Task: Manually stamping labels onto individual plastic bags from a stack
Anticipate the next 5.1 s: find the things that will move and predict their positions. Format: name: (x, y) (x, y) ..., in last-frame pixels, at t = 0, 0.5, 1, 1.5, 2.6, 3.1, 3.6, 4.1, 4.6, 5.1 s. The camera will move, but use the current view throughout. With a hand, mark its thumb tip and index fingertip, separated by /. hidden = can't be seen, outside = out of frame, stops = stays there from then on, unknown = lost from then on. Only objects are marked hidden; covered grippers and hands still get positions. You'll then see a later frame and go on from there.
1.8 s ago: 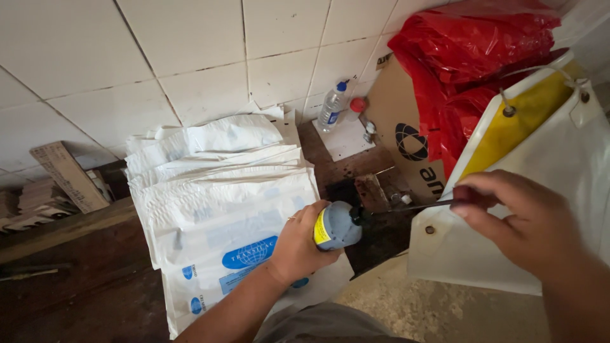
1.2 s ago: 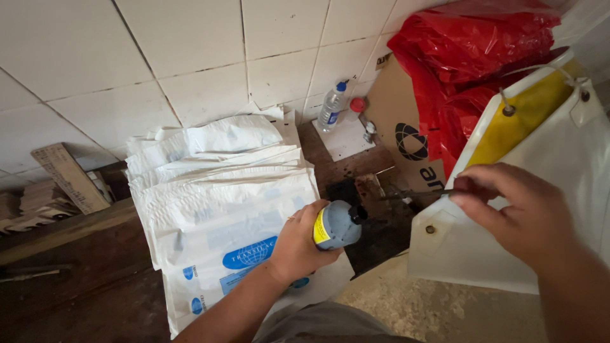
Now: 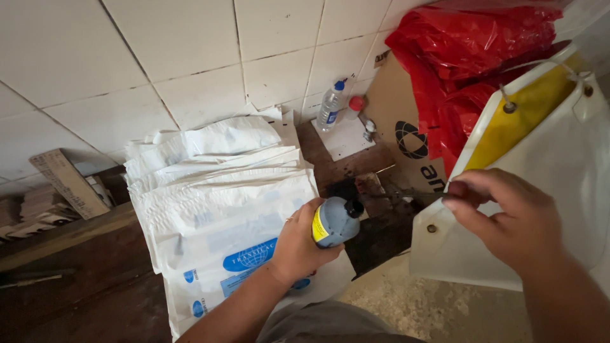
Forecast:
blue-grey ink bottle with yellow label: (335, 221) (335, 221) (330, 249) (265, 238) (270, 242) (275, 241) (280, 243) (293, 247) (305, 246) (311, 247)
red bottle cap with applicator stick: (464, 193) (452, 197) (424, 186) (395, 191) (392, 192) (392, 192) (391, 191) (423, 188) (376, 231) (337, 237)
left hand: (341, 248)/(325, 202) (341, 248)/(325, 203) (336, 274)/(323, 225) (287, 256)/(248, 221) (291, 259)/(251, 223) (296, 261)/(259, 223) (299, 263)/(263, 223) (306, 267)/(287, 227) (311, 270)/(297, 226) (317, 271)/(305, 226)
right hand: (451, 199)/(455, 185) (440, 207)/(442, 187) (408, 186)/(414, 171) (383, 193)/(387, 186) (380, 194)/(387, 184) (380, 196)/(389, 184) (378, 194)/(387, 184) (414, 192)/(413, 177) (380, 242)/(372, 221) (352, 249)/(333, 232)

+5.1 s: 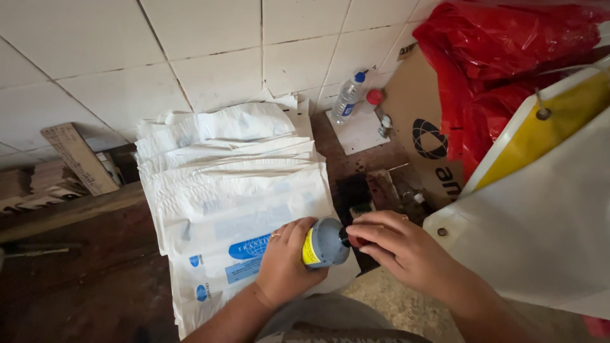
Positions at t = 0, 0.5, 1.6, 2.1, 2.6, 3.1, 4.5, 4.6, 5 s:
blue-grey ink bottle with yellow label: (323, 243) (325, 245) (332, 245) (358, 167) (363, 119) stops
red bottle cap with applicator stick: (357, 237) (357, 238) (364, 241) (386, 151) (381, 97) stops
metal date stamp with red knob: (301, 265) (301, 265) (301, 265) (301, 265) (301, 265) (299, 267) (377, 189) (376, 188) (370, 189)
left hand: (326, 266)/(317, 220) (322, 268)/(317, 221) (326, 267)/(325, 219) (302, 276)/(289, 235) (261, 294)/(256, 265) (276, 291)/(272, 251) (285, 275)/(276, 235) stops
right hand: (366, 248)/(348, 230) (361, 252)/(350, 229) (370, 259)/(358, 236) (355, 181)/(380, 158) (356, 122)/(388, 98) (302, 286)/(295, 261) (373, 197)/(383, 177) (372, 197)/(379, 177) (367, 199)/(373, 179)

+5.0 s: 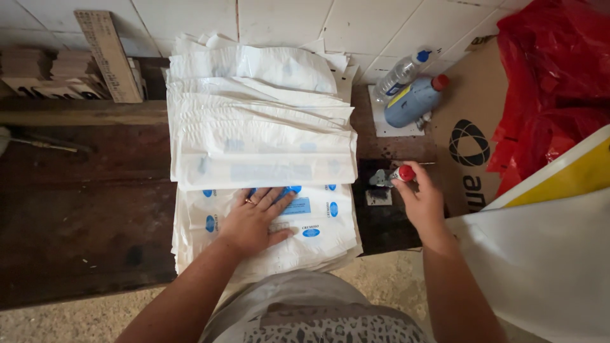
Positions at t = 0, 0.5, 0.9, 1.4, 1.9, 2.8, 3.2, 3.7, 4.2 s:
metal date stamp with red knob: (392, 176) (405, 173) (380, 192) (355, 182) (322, 211) (308, 213) (340, 195) (341, 181) (380, 210)
left hand: (290, 234)/(292, 194) (291, 236)/(292, 196) (295, 233)/(295, 195) (293, 241)/(294, 195) (286, 243)/(290, 197) (292, 248)/(295, 196) (292, 248)/(292, 192) outside/(319, 341) (273, 283)/(282, 256)
right hand: (392, 185)/(405, 166) (410, 179)/(429, 160) (399, 190)/(396, 184) (374, 183)/(375, 176) (317, 222)/(332, 196) (304, 224)/(313, 201) (349, 200)/(364, 181) (358, 182)/(361, 169) (403, 218)/(402, 199)

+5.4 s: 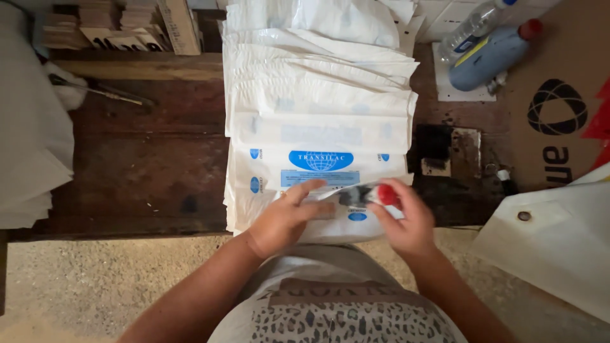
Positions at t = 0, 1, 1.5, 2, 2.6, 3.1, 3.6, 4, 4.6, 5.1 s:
metal date stamp with red knob: (369, 195) (429, 228) (366, 194) (413, 188) (379, 196) (392, 166) (404, 209) (370, 179) (393, 206) (385, 171)
bunch of white plastic bags with blue logo: (319, 195) (327, 184) (330, 175) (330, 180) (333, 164) (332, 164) (333, 161) (336, 167) (333, 160) (334, 168)
left hand: (308, 210)/(334, 205) (314, 206)/(314, 201) (320, 213)/(320, 199) (316, 220)/(321, 208) (314, 188)/(313, 184) (318, 216)/(322, 199) (317, 186)/(319, 183) (319, 209)/(326, 208) (314, 189)/(319, 185) (314, 231)/(326, 208)
right hand: (370, 206)/(383, 182) (449, 238)/(453, 214) (359, 199)/(372, 177) (426, 192)/(444, 172) (376, 205)/(390, 185) (390, 172)/(407, 148) (414, 221)/(430, 192) (356, 181)/(366, 169) (394, 218)/(408, 191) (386, 177)/(403, 152)

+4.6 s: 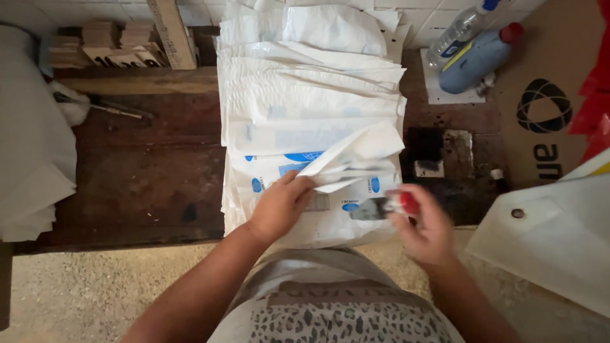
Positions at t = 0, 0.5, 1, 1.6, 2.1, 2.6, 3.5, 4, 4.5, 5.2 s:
metal date stamp with red knob: (385, 207) (376, 173) (395, 209) (392, 205) (357, 176) (418, 181) (445, 148) (463, 183) (370, 159) (352, 188)
bunch of white plastic bags with blue logo: (328, 165) (329, 173) (326, 173) (321, 165) (327, 161) (326, 169) (324, 173) (324, 166) (313, 108) (311, 113)
left hand: (308, 193)/(314, 189) (310, 234)/(321, 212) (306, 199)/(309, 194) (302, 190)/(303, 186) (300, 192)/(303, 186) (310, 221)/(316, 197) (312, 199)/(310, 195) (309, 188)/(305, 191) (326, 121)/(340, 107) (313, 202)/(317, 174)
right hand: (386, 218)/(398, 191) (378, 178)/(392, 154) (401, 222)/(416, 191) (397, 210)/(411, 184) (349, 180)/(358, 160) (432, 185)/(447, 159) (449, 153)/(460, 133) (480, 193)/(504, 169) (388, 146)/(378, 129) (353, 196)/(364, 173)

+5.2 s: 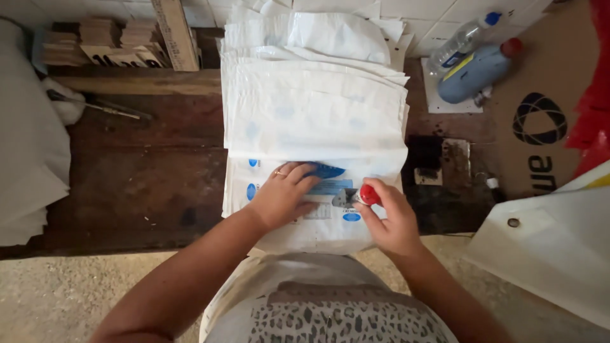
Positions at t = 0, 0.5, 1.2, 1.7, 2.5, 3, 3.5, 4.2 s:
metal date stamp with red knob: (356, 196) (399, 184) (360, 210) (407, 192) (368, 198) (431, 217) (358, 198) (421, 214)
bunch of white plastic bags with blue logo: (315, 197) (319, 203) (324, 209) (328, 198) (331, 199) (329, 190) (328, 198) (329, 189)
left hand: (314, 208)/(318, 180) (307, 231)/(313, 216) (321, 214)/(323, 202) (313, 223)/(315, 215) (302, 247)/(324, 228) (314, 210)/(313, 206) (311, 220)/(312, 214) (317, 209)/(317, 204)
right hand: (357, 204)/(368, 181) (406, 191)/(425, 165) (353, 218)/(364, 198) (419, 198)/(435, 175) (370, 209)/(382, 182) (440, 223)/(463, 196) (348, 206)/(358, 186) (432, 220)/(446, 190)

